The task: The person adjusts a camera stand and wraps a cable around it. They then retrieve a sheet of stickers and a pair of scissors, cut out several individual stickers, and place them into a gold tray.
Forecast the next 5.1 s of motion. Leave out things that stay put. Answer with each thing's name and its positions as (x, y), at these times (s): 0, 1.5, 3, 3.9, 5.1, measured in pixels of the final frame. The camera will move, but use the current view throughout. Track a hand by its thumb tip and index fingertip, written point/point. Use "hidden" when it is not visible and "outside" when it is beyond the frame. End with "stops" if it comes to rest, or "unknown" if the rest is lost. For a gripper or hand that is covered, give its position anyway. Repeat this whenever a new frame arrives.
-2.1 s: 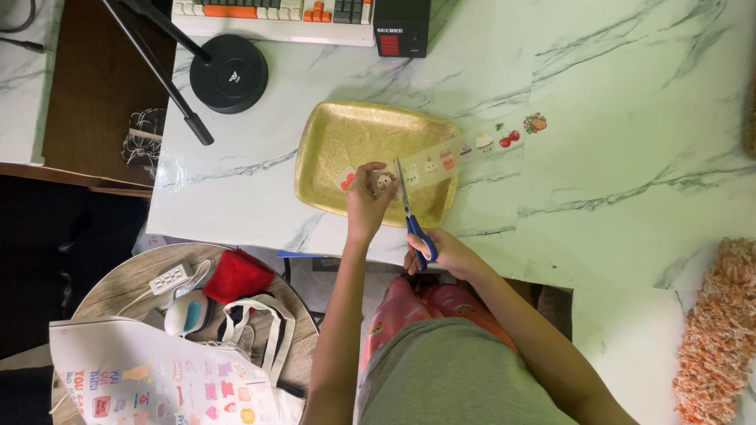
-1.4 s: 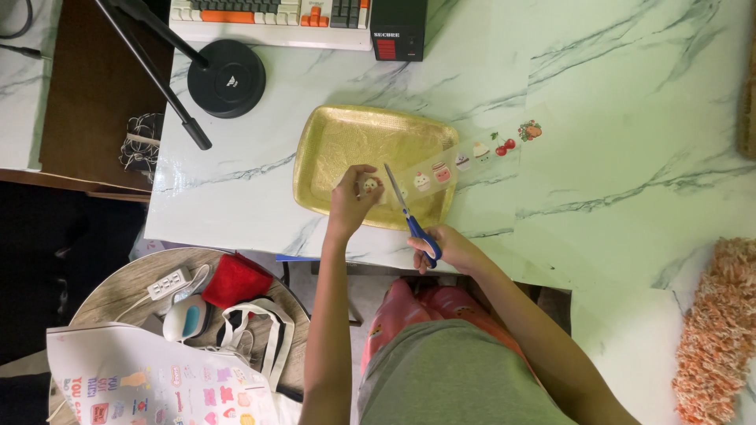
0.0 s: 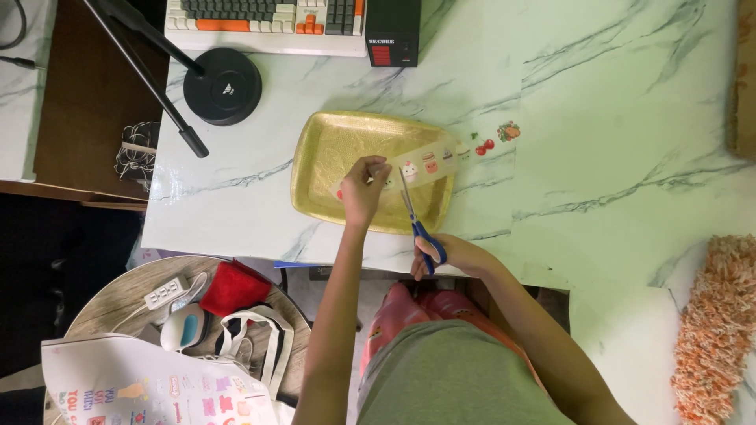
clear sticker strip: (449, 155) (467, 151) (448, 158) (449, 165) (433, 149)
left hand: (387, 168)/(382, 160) (376, 176)/(374, 168) (395, 174)/(392, 176) (395, 179)/(393, 175) (389, 164)/(381, 153)
right hand: (419, 238)/(417, 258) (417, 232)/(422, 249) (413, 232)/(416, 249) (417, 232)/(422, 246) (423, 245)/(429, 268)

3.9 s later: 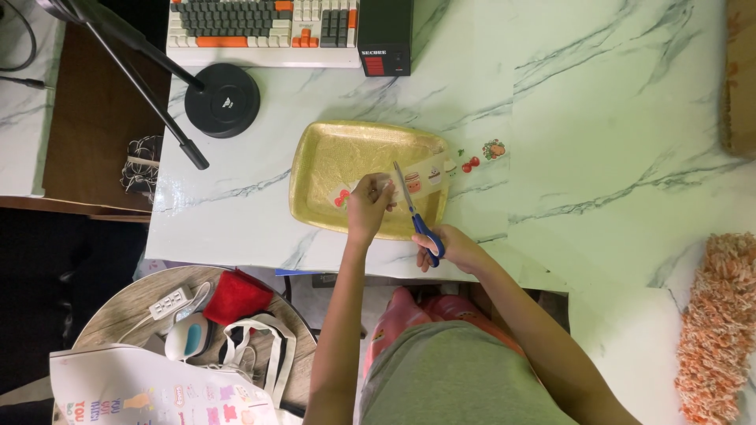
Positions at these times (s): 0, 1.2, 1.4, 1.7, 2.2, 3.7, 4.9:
blue-handled scissors: (417, 220) (422, 235) (418, 228) (418, 222) (419, 219) stops
clear sticker strip: (444, 169) (427, 153) (434, 166) (435, 169) (450, 167) (429, 155) (443, 169)
left hand: (391, 185)/(389, 180) (385, 170)/(377, 159) (389, 178)/(382, 167) (390, 181)/(384, 170) (393, 185)/(388, 172) (400, 179)/(394, 168) (396, 186)/(392, 172)
right hand: (414, 236)/(420, 250) (421, 249)/(428, 272) (418, 239)/(420, 261) (417, 235)/(422, 258) (418, 233)/(421, 253) (422, 234)/(426, 257) (420, 234)/(425, 248)

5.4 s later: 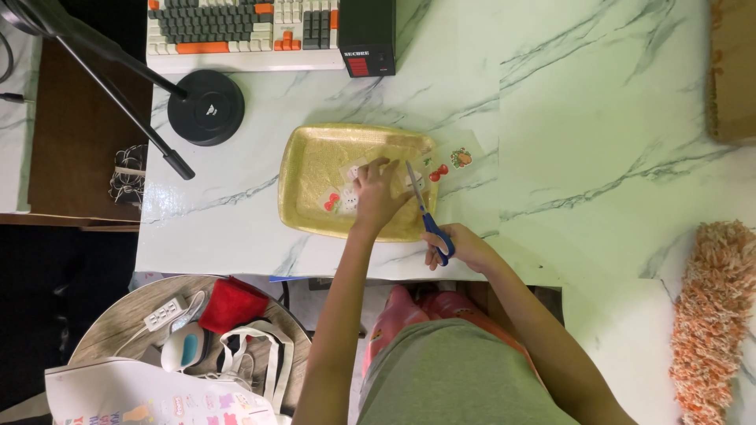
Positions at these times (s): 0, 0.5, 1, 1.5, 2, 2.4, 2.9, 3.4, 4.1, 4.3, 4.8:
blue-handled scissors: (426, 217) (431, 235) (425, 222) (423, 220) (424, 217) (425, 218) (433, 218) (429, 232) (420, 220) stops
clear sticker strip: (439, 169) (423, 162) (430, 171) (427, 164) (437, 178) (437, 178) (437, 178) (407, 155) (408, 175) (409, 176) (414, 179)
white cupcake sticker piece: hidden hidden hidden hidden (400, 186) (397, 187) (390, 190) (384, 192) hidden hidden hidden
left hand: (410, 195)/(397, 163) (388, 166)/(385, 158) (390, 175)/(386, 167) (389, 173)/(385, 167) (390, 178)/(387, 167) (387, 180)/(385, 168) (419, 183)/(403, 164) (383, 164)/(381, 155) (380, 183)/(377, 170) stops
right hand: (424, 234)/(429, 250) (432, 251)/(437, 271) (424, 234)/(428, 255) (421, 234)/(426, 252) (421, 231)/(425, 248) (422, 235)/(427, 248) (430, 231)/(433, 248) (429, 245)/(431, 265) (420, 234)/(425, 252) (421, 237)/(427, 252) (423, 240)/(430, 255)

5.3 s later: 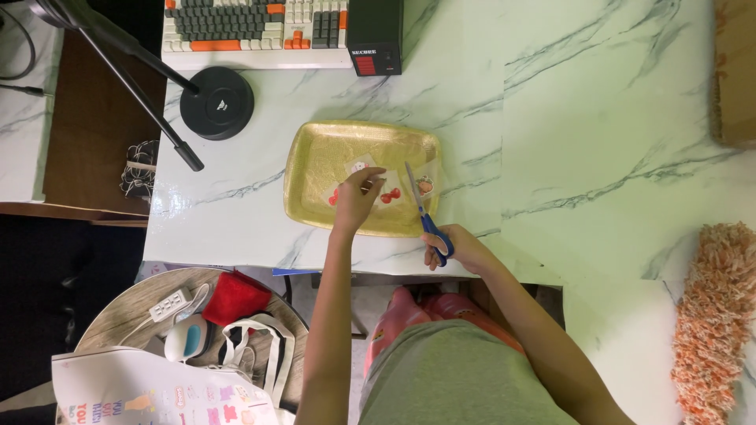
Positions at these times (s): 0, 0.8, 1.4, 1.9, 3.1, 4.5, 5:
blue-handled scissors: (426, 218) (442, 231) (424, 217) (427, 220) (429, 218) (428, 224) (429, 225)
clear sticker strip: (423, 184) (409, 174) (403, 180) (400, 187) (400, 183) (393, 189) (396, 194)
left hand: (383, 183)/(384, 170) (396, 173)/(393, 165) (384, 179)/(382, 170) (386, 180)/(386, 168) (393, 184)/(384, 168) (392, 178)/(382, 160) (397, 186)/(389, 163)
right hand: (423, 234)/(428, 250) (441, 246)/(444, 265) (422, 230)/(424, 251) (425, 237)/(430, 251) (425, 238)/(431, 249) (427, 244)/(433, 254) (428, 244)/(435, 256)

